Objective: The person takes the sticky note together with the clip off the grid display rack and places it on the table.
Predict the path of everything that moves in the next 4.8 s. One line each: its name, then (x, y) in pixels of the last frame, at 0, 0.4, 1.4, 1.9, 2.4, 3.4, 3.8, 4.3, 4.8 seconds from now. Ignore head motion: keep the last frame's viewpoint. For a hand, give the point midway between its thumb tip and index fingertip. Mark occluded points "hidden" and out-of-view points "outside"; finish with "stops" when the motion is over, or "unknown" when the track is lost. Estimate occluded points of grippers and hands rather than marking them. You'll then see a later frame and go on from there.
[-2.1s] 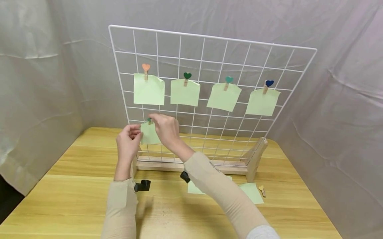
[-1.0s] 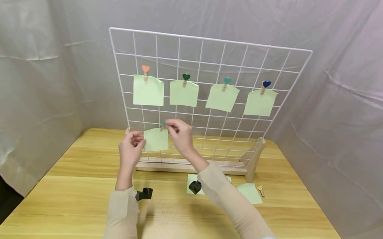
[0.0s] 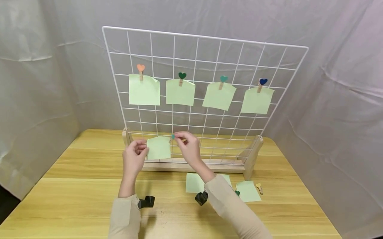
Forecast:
light green sticky note: (159, 148) (160, 152) (165, 163) (167, 167) (169, 171) (170, 177) (171, 180) (171, 183) (171, 184)
teal heart wooden clip: (172, 139) (175, 142) (180, 155) (182, 159) (183, 164) (183, 178) (183, 180) (182, 182) (182, 184)
left hand: (148, 145) (150, 150) (155, 160) (158, 163) (160, 167) (162, 173) (162, 175) (162, 179) (161, 179)
right hand: (175, 136) (179, 141) (183, 153) (185, 158) (186, 162) (186, 174) (185, 177) (184, 178) (184, 180)

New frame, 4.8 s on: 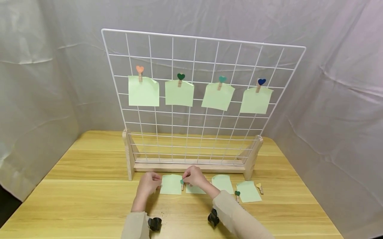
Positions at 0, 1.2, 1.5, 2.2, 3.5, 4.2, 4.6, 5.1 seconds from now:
left hand: (162, 180) (162, 164) (161, 159) (161, 149) (149, 131) (142, 122) (133, 114) (125, 104)
right hand: (184, 180) (182, 167) (180, 164) (175, 152) (168, 131) (165, 118) (165, 114) (163, 106)

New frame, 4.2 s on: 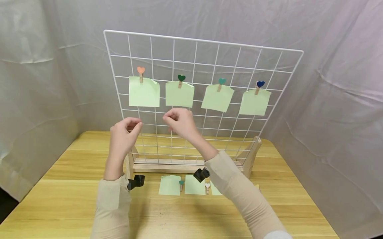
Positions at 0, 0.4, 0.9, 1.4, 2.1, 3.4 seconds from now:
left hand: (142, 122) (134, 114) (126, 104) (129, 99) (134, 97) (135, 96)
right hand: (165, 118) (165, 115) (163, 107) (161, 97) (148, 77) (141, 73)

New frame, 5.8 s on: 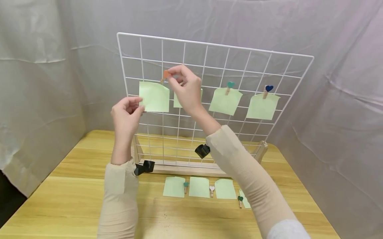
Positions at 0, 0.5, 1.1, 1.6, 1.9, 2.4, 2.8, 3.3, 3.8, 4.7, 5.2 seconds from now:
light green sticky note: (154, 97) (156, 103) (160, 115) (164, 125) (165, 129) (163, 136) (161, 141) (157, 147) (156, 154) (153, 164) (152, 169)
orange heart wooden clip: (165, 77) (170, 90) (180, 107) (188, 118) (192, 125) (194, 133) (193, 137) (187, 145) (182, 153) (172, 164) (168, 172)
left hand: (144, 102) (145, 109) (150, 120) (154, 129) (154, 134) (153, 141) (151, 146) (149, 152) (148, 159) (144, 169) (143, 174)
right hand: (169, 74) (175, 88) (183, 105) (191, 116) (194, 124) (196, 132) (195, 136) (188, 143) (183, 150) (174, 162) (170, 167)

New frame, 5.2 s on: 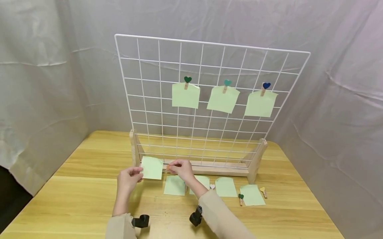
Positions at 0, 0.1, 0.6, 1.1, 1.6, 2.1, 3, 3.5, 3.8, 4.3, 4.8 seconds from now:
light green sticky note: (152, 168) (152, 170) (150, 175) (149, 179) (150, 181) (149, 182) (153, 183) stops
orange heart wooden clip: (168, 170) (167, 171) (163, 179) (162, 181) (162, 182) stops
left hand: (143, 173) (143, 174) (142, 178) (141, 182) (141, 185) (140, 184) (151, 171) (160, 156) (163, 148) (169, 138) (170, 126)
right hand: (170, 166) (170, 167) (166, 174) (165, 178) (164, 178) (165, 179) (175, 167) (177, 157) (178, 151) (179, 138) (183, 127)

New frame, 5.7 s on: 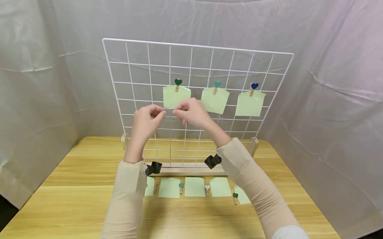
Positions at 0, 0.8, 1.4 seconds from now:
left hand: (166, 111) (162, 101) (161, 96)
right hand: (175, 113) (172, 95) (173, 87)

